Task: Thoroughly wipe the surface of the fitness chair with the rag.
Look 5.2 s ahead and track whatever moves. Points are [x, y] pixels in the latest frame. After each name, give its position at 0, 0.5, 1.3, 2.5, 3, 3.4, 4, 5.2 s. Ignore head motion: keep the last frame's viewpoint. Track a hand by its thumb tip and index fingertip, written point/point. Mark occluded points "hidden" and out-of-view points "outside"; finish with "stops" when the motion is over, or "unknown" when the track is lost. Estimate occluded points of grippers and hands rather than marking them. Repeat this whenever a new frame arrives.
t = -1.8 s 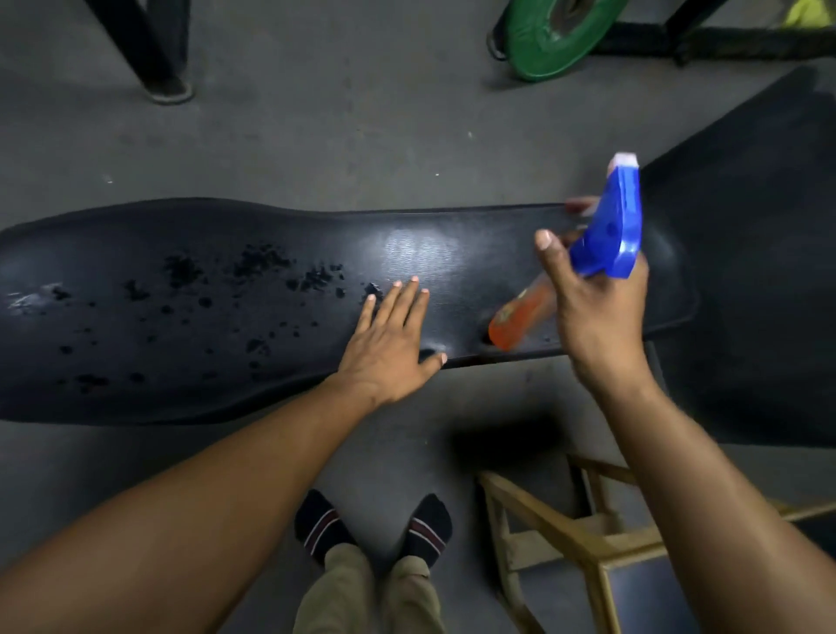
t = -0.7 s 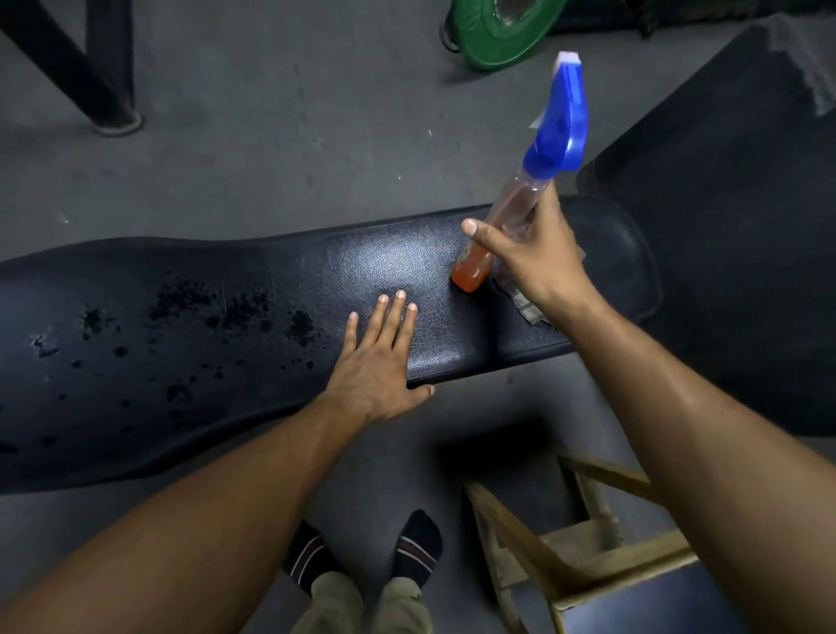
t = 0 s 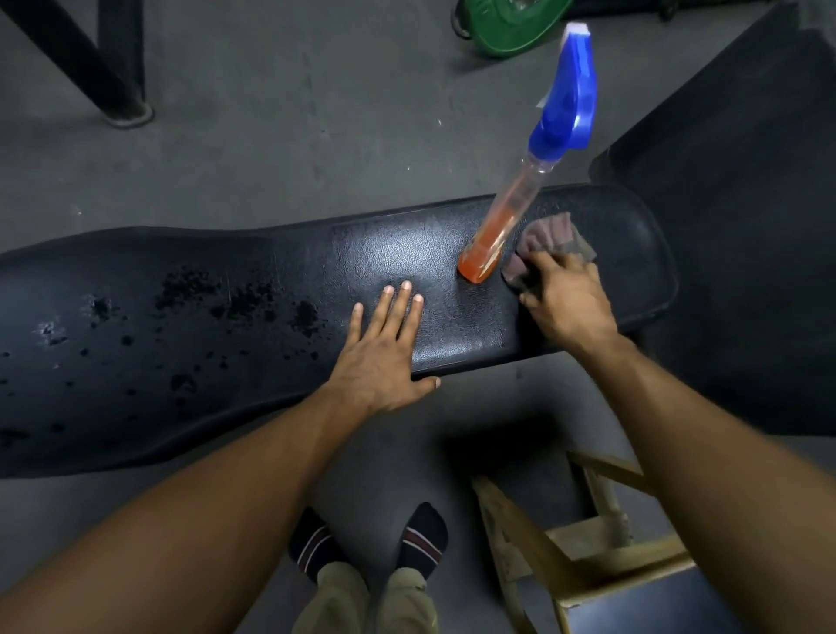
pink and gray checkered rag: [550, 252] [452, 335] [307, 356] [208, 266] [274, 236] [246, 293] [238, 391] [116, 377]
left hand: [442, 375]/[416, 291] [389, 377]/[358, 303] [221, 394]/[165, 332] [210, 366]/[156, 313] [211, 365]/[158, 312] [211, 367]/[161, 313] [160, 402]/[119, 325] [89, 396]/[42, 335]
right hand: [520, 298]/[530, 251] [440, 382]/[442, 350] [282, 375]/[284, 322] [185, 255]/[199, 221] [252, 221]/[273, 213] [234, 310]/[228, 271] [221, 408]/[220, 358] [101, 391]/[106, 345]

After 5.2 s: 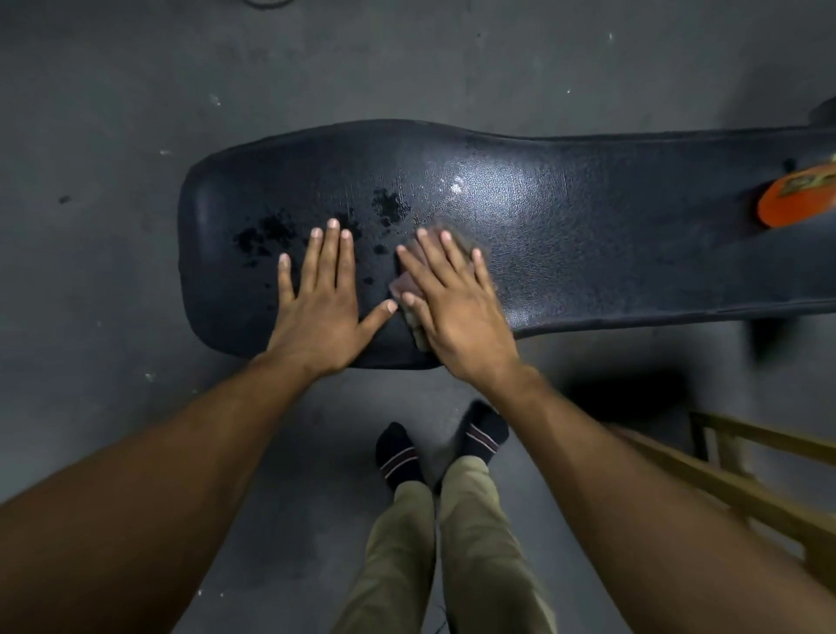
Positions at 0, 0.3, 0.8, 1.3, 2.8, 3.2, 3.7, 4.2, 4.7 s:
pink and gray checkered rag: [431, 281] [534, 217] [456, 194] [337, 156] [349, 305] [443, 304] [423, 327] [287, 248] [289, 163]
left hand: [394, 296]/[341, 229] [393, 293]/[338, 229] [390, 290]/[336, 228] [391, 295]/[339, 233] [286, 304]/[238, 238] [287, 304]/[239, 238] [261, 294]/[208, 238] stops
right hand: [411, 293]/[407, 247] [507, 200]/[515, 162] [433, 203]/[424, 159] [318, 156]/[309, 119] [326, 324]/[325, 275] [412, 305]/[428, 262] [397, 340]/[405, 292] [263, 264]/[256, 218] [258, 153]/[264, 115]

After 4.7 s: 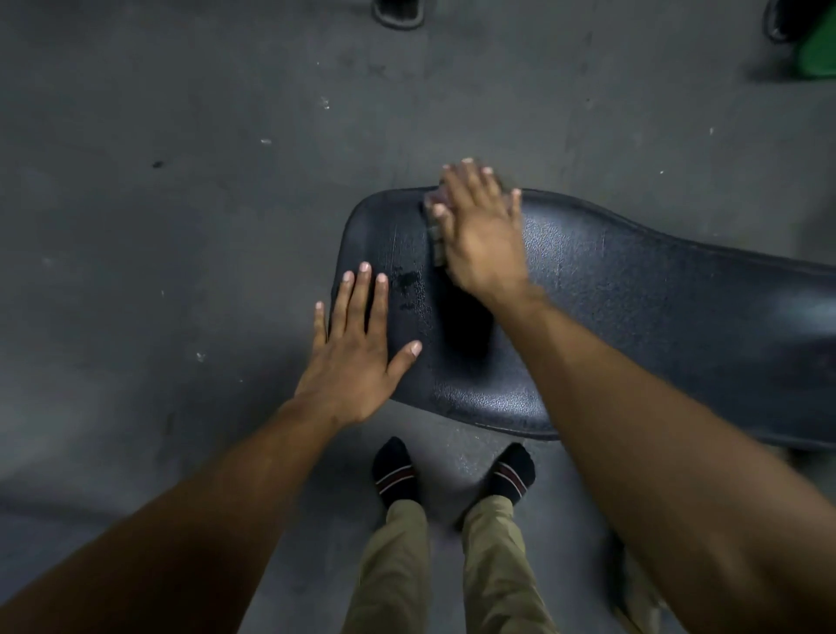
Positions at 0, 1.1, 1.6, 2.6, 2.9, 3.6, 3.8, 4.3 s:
pink and gray checkered rag: [464, 220] [460, 250] [427, 224] [454, 370] [382, 313] [449, 311] [398, 237] [378, 202]
left hand: [415, 337]/[374, 274] [415, 339]/[372, 274] [415, 341]/[376, 276] [390, 237]/[381, 186] [391, 237]/[381, 188] [350, 279]/[339, 265] [337, 302]/[342, 292] [335, 311]/[346, 303]
right hand: [443, 206]/[450, 169] [441, 263]/[434, 218] [407, 224]/[405, 186] [428, 382]/[436, 332] [352, 333]/[360, 286] [426, 305]/[436, 263] [370, 237]/[377, 201] [354, 186]/[361, 168]

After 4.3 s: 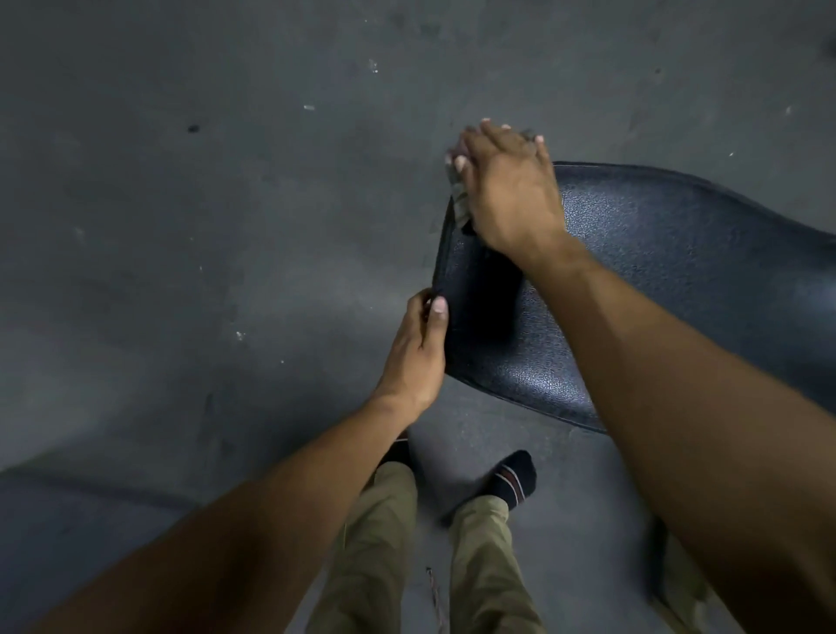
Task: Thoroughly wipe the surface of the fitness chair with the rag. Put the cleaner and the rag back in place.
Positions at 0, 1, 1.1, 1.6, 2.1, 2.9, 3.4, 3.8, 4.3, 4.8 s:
pink and gray checkered rag: [486, 177] [782, 410] [825, 445] outside outside outside outside outside outside outside
left hand: [437, 299]/[439, 288] [695, 358]/[661, 284] [738, 374]/[708, 300] outside outside outside outside outside outside outside
right hand: [466, 158]/[468, 137] [798, 382]/[788, 348] outside/[833, 382] outside outside outside outside outside outside outside

